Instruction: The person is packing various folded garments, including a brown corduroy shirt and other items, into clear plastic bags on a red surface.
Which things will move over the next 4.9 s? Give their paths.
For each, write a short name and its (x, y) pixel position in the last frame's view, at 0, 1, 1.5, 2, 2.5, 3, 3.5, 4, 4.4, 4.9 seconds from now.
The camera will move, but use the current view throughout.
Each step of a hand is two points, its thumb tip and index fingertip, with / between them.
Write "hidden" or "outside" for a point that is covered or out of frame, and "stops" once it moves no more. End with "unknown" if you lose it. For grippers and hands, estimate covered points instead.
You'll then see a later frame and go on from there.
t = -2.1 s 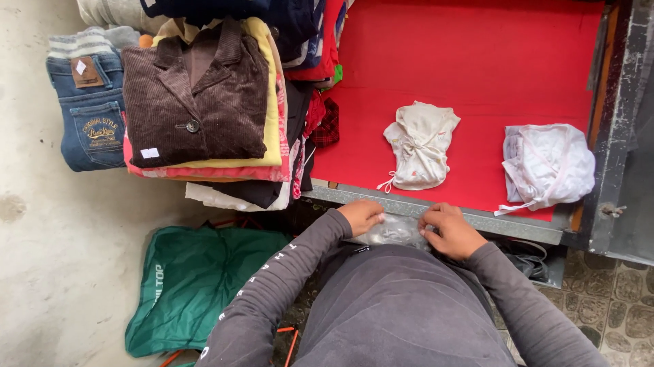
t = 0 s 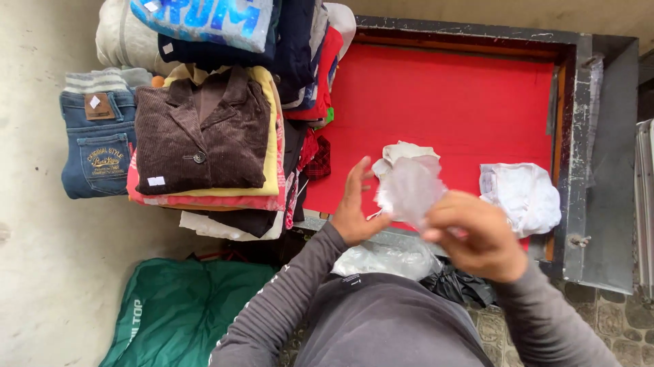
cream baby garment: (405, 156) (405, 156) (405, 156) (405, 156) (413, 178) (460, 191) (465, 162) (458, 154) (459, 151) (447, 142)
clear plastic bag with label: (411, 191) (399, 203) (408, 185) (398, 172) (387, 141) (420, 154) (439, 187) (437, 190) (433, 185) (421, 174)
left hand: (384, 208)/(372, 167) (349, 177)/(344, 162) (346, 133)/(342, 137) (384, 237)/(385, 202) (360, 166)/(359, 161) (406, 193)/(426, 178) (424, 253)/(441, 243) (396, 223)/(394, 225) (397, 224)/(400, 205) (388, 215)/(377, 186)
right hand: (435, 235)/(431, 226) (445, 184)/(459, 191) (462, 164)/(465, 167) (436, 183)/(443, 170) (404, 200)/(410, 180) (428, 218)/(434, 207) (413, 223)/(417, 210) (438, 248)/(443, 241) (409, 237)/(416, 235) (414, 257)/(419, 255)

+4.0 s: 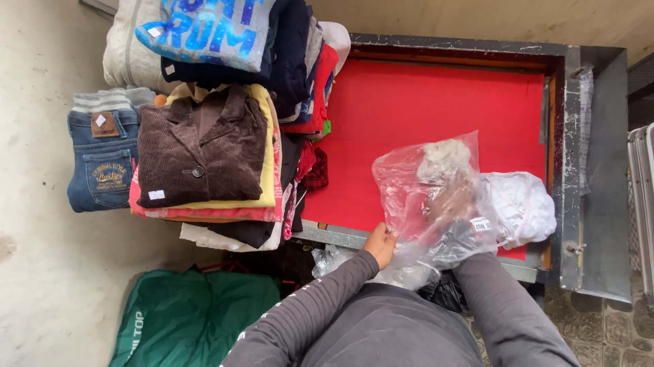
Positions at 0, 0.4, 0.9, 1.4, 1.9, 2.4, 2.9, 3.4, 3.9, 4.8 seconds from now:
cream baby garment: (446, 163) (449, 160) (434, 152) stops
white garment with pink ties: (521, 207) (521, 207) (521, 207) (514, 196) (521, 192) (507, 196) (424, 215) (398, 161) (375, 168) (375, 168)
clear plastic bag with label: (434, 199) (429, 194) (416, 183) (415, 176) (414, 180) (415, 178) (412, 171) (411, 183) (404, 186) (407, 187)
left hand: (394, 232)/(393, 234) (394, 233)/(398, 214) (385, 223)/(374, 195) (389, 222)/(390, 210) (393, 214)/(386, 205) (396, 217)/(400, 216) (414, 205)/(417, 198) (427, 235)/(430, 228) (415, 252)/(417, 239) (402, 265)/(403, 226)
right hand: (437, 257)/(441, 250) (408, 246)/(415, 244) (412, 266)/(417, 264) (494, 216)/(515, 197) (520, 215)/(529, 200) (502, 214)/(511, 204) (421, 229)/(423, 218) (401, 224)/(406, 207) (392, 222)/(389, 204) (441, 277)/(433, 276)

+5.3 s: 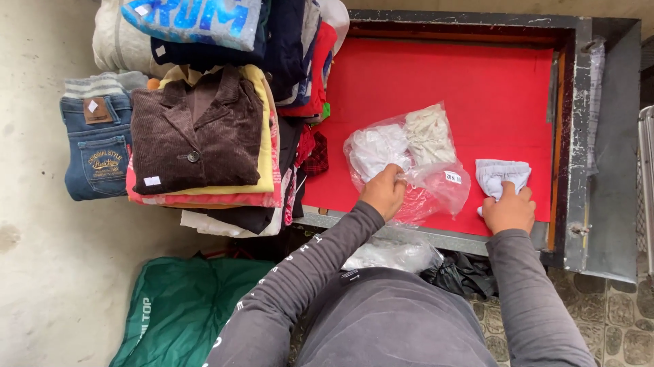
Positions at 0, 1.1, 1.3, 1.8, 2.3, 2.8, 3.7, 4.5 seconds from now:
cream baby garment: (430, 136) (430, 136) (412, 114) (417, 118) (367, 136) (363, 201) (384, 121) (384, 121)
white garment with pink ties: (377, 149) (377, 149) (370, 151) (373, 152) (356, 183) (395, 219) (438, 126) (438, 126)
pale lavender folded pants: (502, 177) (427, 174) (420, 168) (422, 174) (411, 168) stops
left hand: (402, 183)/(400, 176) (411, 240)/(432, 235) (418, 253)/(437, 241) (398, 201)/(399, 191) (408, 190)/(384, 178) (389, 168)/(366, 139) (358, 203)/(364, 185) (365, 205)/(364, 196)
right hand: (494, 201)/(506, 187) (419, 218)/(426, 212) (418, 202)/(429, 190) (519, 217)/(490, 211) (527, 166)/(544, 163) (431, 174)/(472, 174) (461, 216)/(455, 197) (466, 214)/(470, 207)

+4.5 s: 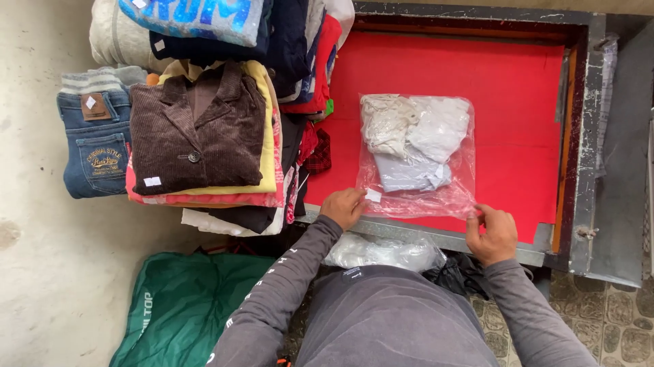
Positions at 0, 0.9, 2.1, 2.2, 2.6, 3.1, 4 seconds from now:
cream baby garment: (385, 122) (385, 122) (378, 149) (377, 143) stops
white garment with pink ties: (440, 126) (440, 126) (432, 152) (435, 144) stops
pale lavender folded pants: (410, 171) (410, 171) (413, 202) (409, 195) stops
clear plastic bag with label: (417, 158) (415, 159) (410, 171) stops
left hand: (366, 202)/(365, 194) (354, 221)/(357, 213) (378, 192)/(377, 180) (401, 208)/(405, 190) (403, 188)/(402, 175) (396, 182)/(401, 162) (396, 171)/(396, 149)
right hand: (469, 213)/(473, 206) (461, 236)/(461, 225) (457, 189)/(463, 192) (458, 188)/(464, 191) (412, 187)/(416, 164) (415, 187)/(417, 165) (415, 183)/(422, 156)

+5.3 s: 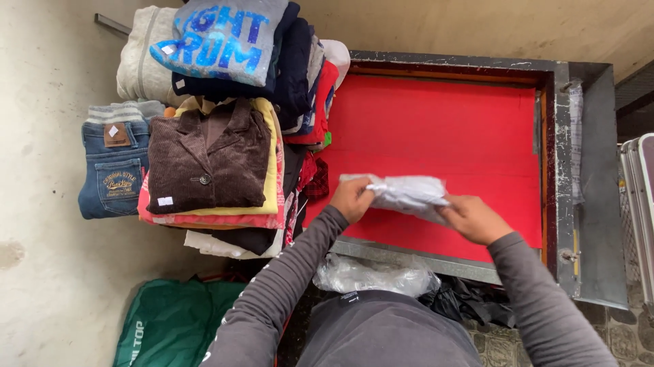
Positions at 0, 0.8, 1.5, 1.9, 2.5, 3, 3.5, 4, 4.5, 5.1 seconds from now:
cream baby garment: (358, 180) (376, 232) (376, 232) (376, 232) (376, 232) (365, 208) (405, 143) (451, 159) (519, 111) (517, 108)
white garment with pink ties: (419, 188) (416, 240) (416, 240) (416, 240) (416, 240) (412, 238) (371, 188) (397, 154) (468, 100) (469, 98)
pale lavender folded pants: (403, 202) (404, 192) (404, 192) (404, 192) (404, 192) (404, 188) (417, 197) (418, 191) (487, 135) (488, 139)
clear plastic bag with label: (399, 195) (402, 214) (403, 213) (403, 213) (403, 213) (404, 208) (410, 186) (425, 181) (490, 127) (489, 127)
brown corduroy shirt: (208, 159) (208, 159) (208, 159) (208, 159) (208, 159) (208, 159) (208, 159) (208, 159) (208, 159) (343, 168)
small white price sticker: (166, 201) (166, 201) (166, 201) (166, 201) (166, 201) (166, 201) (166, 201) (166, 201) (166, 201) (265, 188)
left hand: (369, 193)/(371, 195) (357, 190)/(345, 176) (395, 204)/(387, 178) (391, 206)/(367, 170) (396, 231)/(381, 194) (384, 236)/(381, 204) (395, 243)/(382, 237) (381, 207)/(369, 188) (327, 208)/(328, 201) (348, 230)/(358, 237)
right hand: (444, 213)/(440, 208) (461, 194)/(473, 191) (409, 204)/(415, 184) (408, 206)/(440, 179) (403, 236)/(417, 202) (406, 227)/(422, 201) (440, 204)/(434, 185) (404, 219)/(410, 195) (466, 161)/(485, 138) (400, 195)/(359, 186)

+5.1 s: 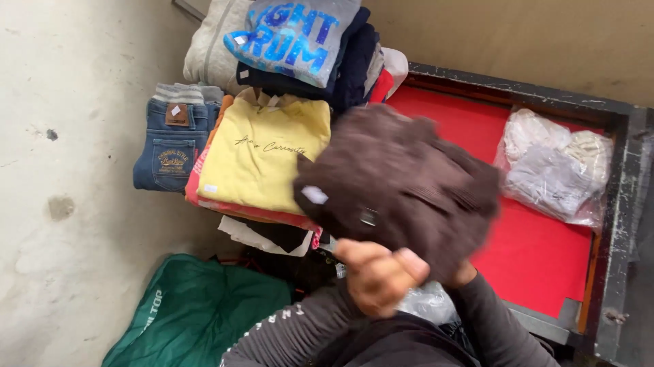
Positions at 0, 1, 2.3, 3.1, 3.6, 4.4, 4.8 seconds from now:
brown corduroy shirt: (399, 189) (449, 225) (422, 230) (420, 227) stops
small white price sticker: (315, 194) hidden (412, 225) (429, 229) (440, 233) hidden hidden
left hand: (398, 255)/(409, 265) (422, 195)/(418, 197) (406, 235)/(400, 217) (408, 249)/(402, 211) (407, 241)/(401, 209) (425, 239)/(420, 224) (433, 222)/(432, 211)
right hand: (450, 224)/(404, 205) (483, 221)/(490, 219) (450, 246)/(455, 232) (409, 230)/(411, 228) (443, 235)/(443, 232) (502, 317)/(522, 326) (449, 241)/(445, 232)

